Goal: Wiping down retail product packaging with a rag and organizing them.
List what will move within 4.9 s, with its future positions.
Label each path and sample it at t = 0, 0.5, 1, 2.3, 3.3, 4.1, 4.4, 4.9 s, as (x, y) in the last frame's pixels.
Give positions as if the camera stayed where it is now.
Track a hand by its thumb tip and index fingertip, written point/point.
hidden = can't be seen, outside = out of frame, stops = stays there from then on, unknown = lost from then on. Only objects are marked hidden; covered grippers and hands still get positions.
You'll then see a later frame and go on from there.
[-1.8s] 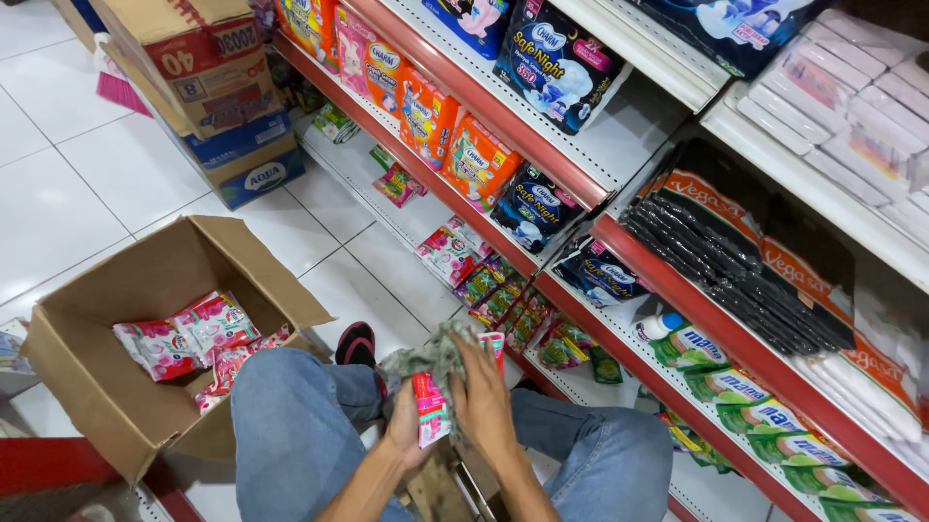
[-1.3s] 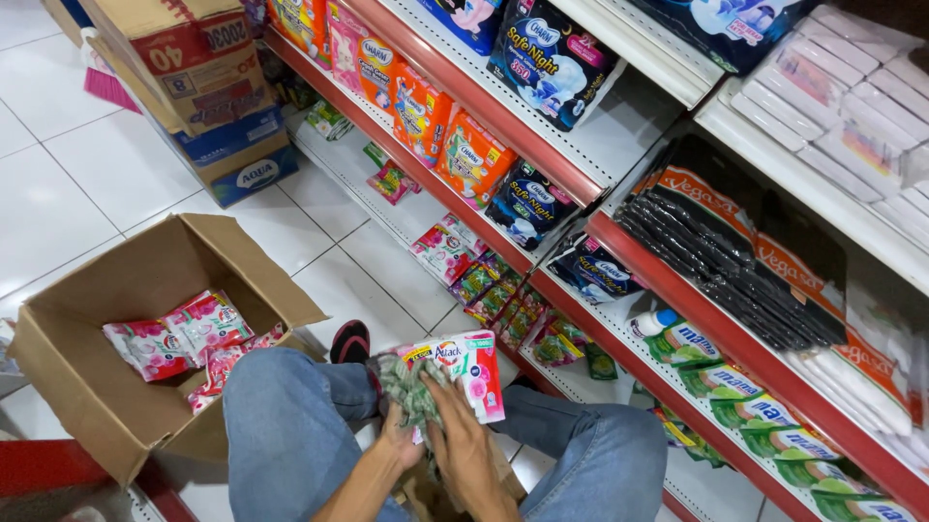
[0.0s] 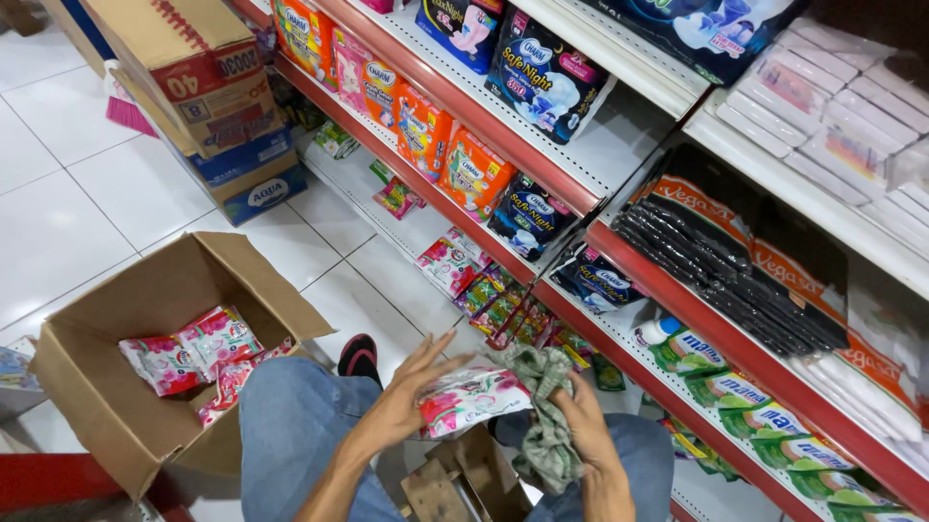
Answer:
green checked rag: (546, 410) (517, 353) (435, 301) (422, 351) (495, 337) (428, 345) (466, 299) (480, 307)
pink and white detergent sachet strip: (472, 399) (461, 353) (470, 371) (470, 349) (448, 357) (479, 351) (446, 373) (442, 382)
left hand: (449, 412)/(469, 355) (438, 342)/(465, 342) (417, 348)/(467, 353) (421, 348)/(460, 347) (417, 338)/(457, 338) (390, 334)/(461, 334) (391, 334)/(467, 340) (381, 337)/(462, 342)
right hand: (548, 389)/(544, 368) (531, 340)/(551, 311) (443, 327)/(453, 300) (434, 397)/(448, 354) (500, 349)/(513, 333) (444, 368)/(471, 328) (473, 328)/(482, 312) (483, 329)/(492, 315)

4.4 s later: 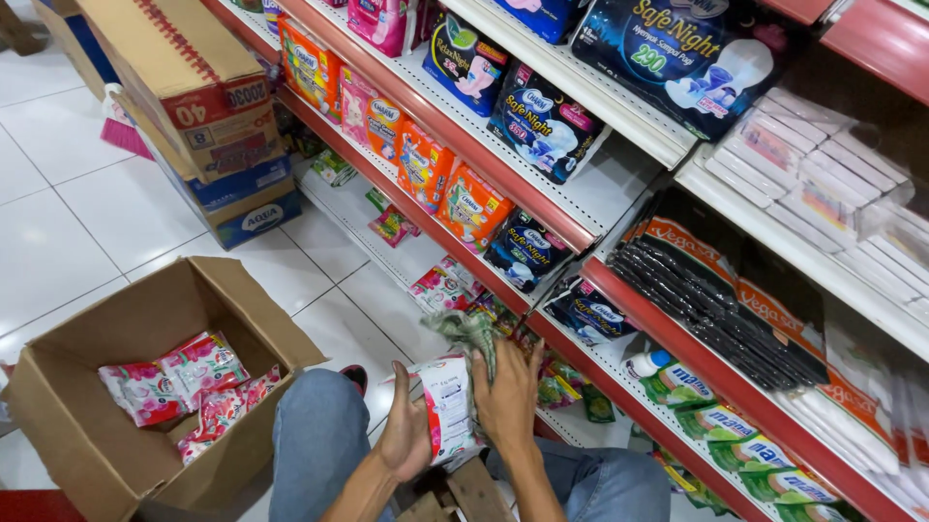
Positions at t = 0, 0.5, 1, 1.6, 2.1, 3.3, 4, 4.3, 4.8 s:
green checked rag: (467, 332) (481, 340) (420, 366) (443, 397) (423, 409) (412, 409) (420, 365) (477, 365) (516, 352)
pink and white detergent sachet strip: (447, 406) (444, 415) (466, 403) (441, 380) (456, 380) (467, 392) (481, 396) (438, 409) (455, 411)
left hand: (394, 365)/(468, 373) (385, 369)/(463, 375) (397, 374)/(453, 372) (380, 363)/(455, 369) (396, 380)/(449, 379) (397, 456)/(432, 387) (400, 379)/(450, 377) (363, 360)/(445, 367) (404, 381)/(472, 383)
right hand: (475, 361)/(483, 345) (484, 362)/(492, 348) (431, 386)/(441, 347) (456, 412)/(468, 365) (436, 436)/(457, 390) (407, 448)/(434, 394) (432, 389)/(442, 349) (476, 382)/(492, 355) (509, 354)/(525, 338)

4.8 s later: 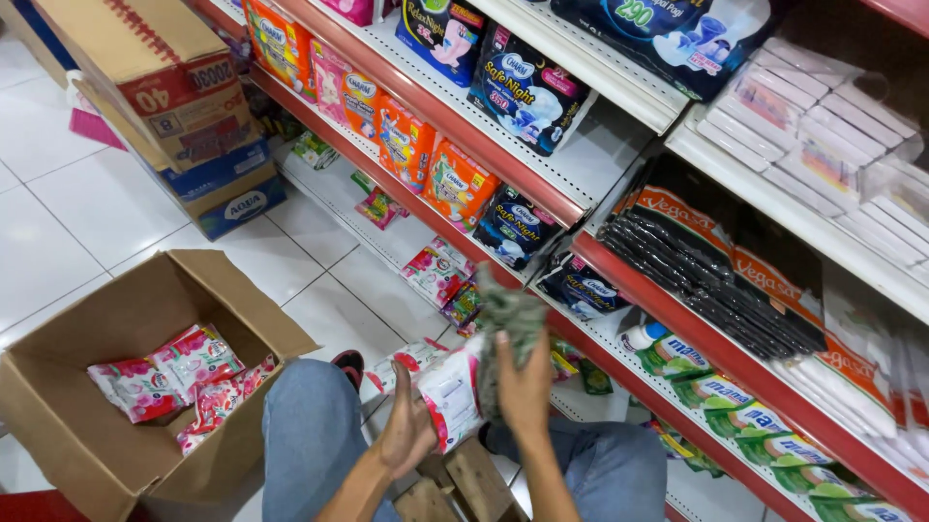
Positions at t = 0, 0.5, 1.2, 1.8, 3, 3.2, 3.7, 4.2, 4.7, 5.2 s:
green checked rag: (508, 331) (420, 344) (442, 327) (454, 330) (442, 334) (442, 358) (457, 339) (437, 345) (518, 342) (426, 373)
pink and white detergent sachet strip: (447, 391) (438, 401) (433, 404) (438, 399) (436, 404) (420, 384) (433, 400) (434, 410) (448, 388) (450, 401)
left hand: (393, 363)/(465, 362) (391, 356)/(451, 366) (389, 351)/(460, 353) (385, 358)/(454, 351) (384, 351)/(459, 354) (348, 345)/(432, 335) (372, 349)/(438, 356) (388, 355)/(453, 352) (378, 347)/(455, 350) (388, 360)/(439, 351)
right hand: (501, 333)/(518, 316) (434, 352)/(444, 326) (447, 344)/(458, 320) (466, 346)/(476, 316) (452, 351)/(465, 314) (447, 381)/(463, 343) (456, 358)/(480, 315) (440, 363)/(463, 321) (506, 349)/(518, 329) (422, 390)/(434, 352)

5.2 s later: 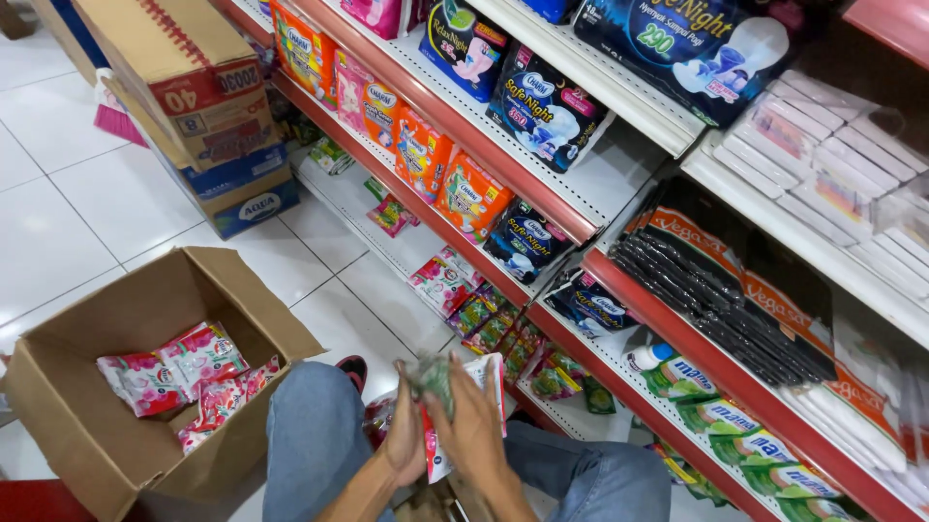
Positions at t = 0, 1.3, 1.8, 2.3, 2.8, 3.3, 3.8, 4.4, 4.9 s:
green checked rag: (431, 381) (443, 497) (440, 490) stops
pink and white detergent sachet strip: (454, 410) (438, 372) (451, 360) (481, 317) (516, 353) (452, 405) (498, 394) (425, 376) (427, 369)
left hand: (394, 367)/(444, 360) (399, 353)/(430, 348) (393, 346)/(461, 377) (389, 358)/(449, 363) (417, 356)/(445, 353) (410, 360)/(452, 363) (443, 370)/(413, 312) (394, 353)/(401, 346) (285, 283)/(279, 275)
right hand: (427, 398)/(440, 360) outside/(470, 457) (484, 363)/(481, 356) (538, 297)/(530, 292) (597, 332)/(589, 316) (505, 354)/(485, 355) (547, 383)/(553, 349) (475, 362)/(493, 341) (453, 358)/(450, 356)

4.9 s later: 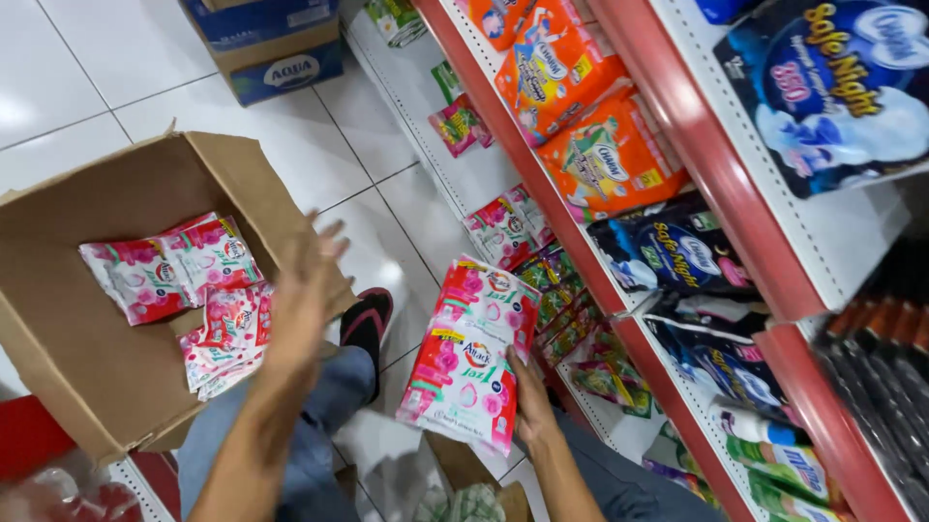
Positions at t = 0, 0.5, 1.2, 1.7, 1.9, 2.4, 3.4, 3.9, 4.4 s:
pink and white detergent sachet strip: (472, 352) (521, 244) (523, 214) (517, 205) stops
pink and white detergent sachet strip: (171, 268) (171, 268) (171, 268) (171, 268) (171, 268) (171, 268) (204, 246) (199, 226) (182, 174)
left hand: (327, 242)/(313, 214) (152, 318)/(201, 276) (190, 361)/(216, 319) (181, 374)/(236, 327) (178, 374)/(239, 326) (182, 390)/(230, 352) (206, 271)/(207, 284) (179, 252)/(173, 254) (156, 159)/(161, 165)
right hand: (510, 352)/(500, 339) (556, 233)/(533, 233) (532, 222)/(554, 210) (492, 248)/(508, 209) (493, 249)/(505, 208) (492, 238)/(499, 201) (543, 408)/(547, 383) unknown

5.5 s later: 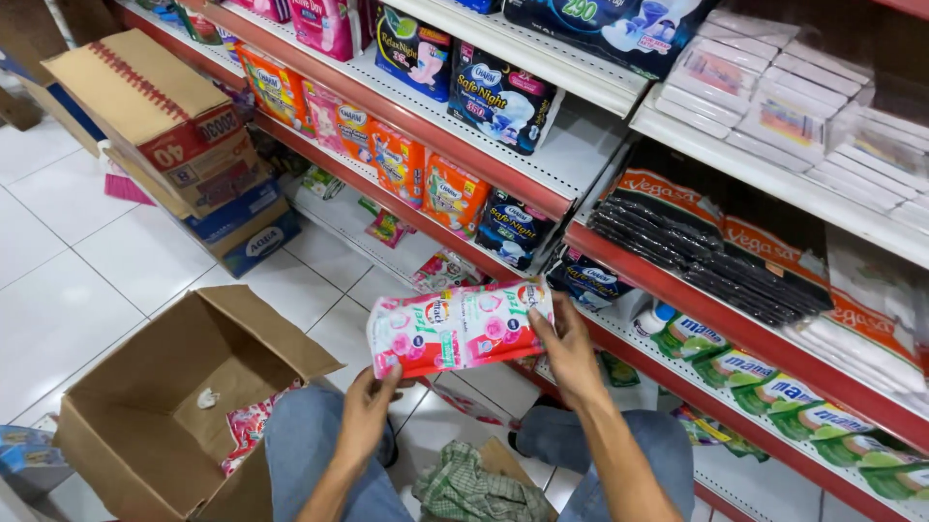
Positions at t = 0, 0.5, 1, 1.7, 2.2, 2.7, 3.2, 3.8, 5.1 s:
green checked rag: (472, 489) (472, 489) (472, 489) (547, 382) (432, 353) (415, 383) (458, 356) (466, 352) (458, 372)
pink and white detergent sachet strip: (460, 328) (474, 369) (427, 351) (448, 366) (478, 388) (487, 378) (454, 390) (439, 399) (439, 382)
left hand: (390, 366)/(401, 366) (440, 376)/(412, 292) (403, 346)/(425, 346) (405, 364)/(444, 358) (416, 389)/(458, 381) (422, 398)/(455, 385) (412, 387)/(455, 378) (417, 392)/(448, 382) (407, 390)/(438, 376)
right hand: (534, 311)/(534, 299) (496, 363)/(481, 346) (512, 364)/(523, 333) (548, 398)/(559, 374) (439, 376)/(438, 336) (430, 406)/(427, 363) (439, 389)/(449, 353) (456, 374)/(470, 340) (459, 393)/(466, 358)

